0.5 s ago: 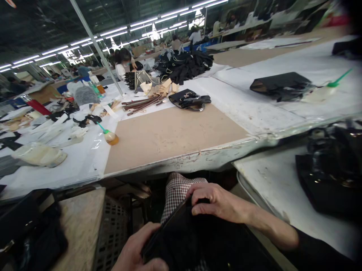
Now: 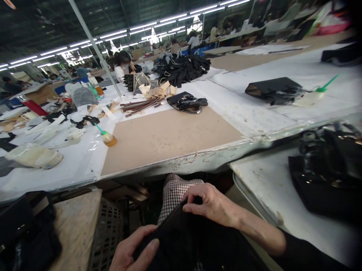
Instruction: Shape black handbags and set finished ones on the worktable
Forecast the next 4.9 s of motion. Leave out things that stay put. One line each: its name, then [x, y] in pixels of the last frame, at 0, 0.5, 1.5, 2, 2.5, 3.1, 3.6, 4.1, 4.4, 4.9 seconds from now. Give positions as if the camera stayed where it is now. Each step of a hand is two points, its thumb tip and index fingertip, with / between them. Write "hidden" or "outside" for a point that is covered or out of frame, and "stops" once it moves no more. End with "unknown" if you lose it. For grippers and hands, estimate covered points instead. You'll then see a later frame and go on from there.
black handbag: [192, 242] [194, 247] [198, 259] [200, 264] [223, 255] [227, 262] outside [231, 263] [232, 265] outside
right hand: [184, 208]/[191, 210] [185, 209]/[182, 201] [183, 216]/[180, 218] [185, 223]/[182, 223] [227, 229]/[212, 203] outside/[263, 243] outside [261, 258]/[242, 240] [260, 253]/[252, 258] [262, 257]/outside

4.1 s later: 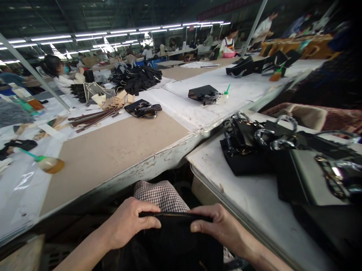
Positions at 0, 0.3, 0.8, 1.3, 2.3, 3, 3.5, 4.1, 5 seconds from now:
black handbag: [171, 244] [173, 245] [177, 250] [178, 253] [150, 255] [158, 268] [168, 263] outside outside
left hand: [163, 222]/[161, 225] [163, 218]/[159, 229] [165, 220]/[157, 233] [163, 226]/[160, 236] [141, 228]/[144, 230] [140, 235]/[142, 245] [129, 248]/[140, 227] [203, 246]/[196, 250] [157, 224]/[153, 234]
right hand: [190, 227]/[182, 219] [190, 223]/[190, 230] [191, 226]/[204, 237] [190, 227]/[207, 237] [162, 228]/[157, 229] [142, 239]/[147, 240] [206, 253]/[205, 255] [215, 259]/[209, 256] [160, 244]/[148, 207]

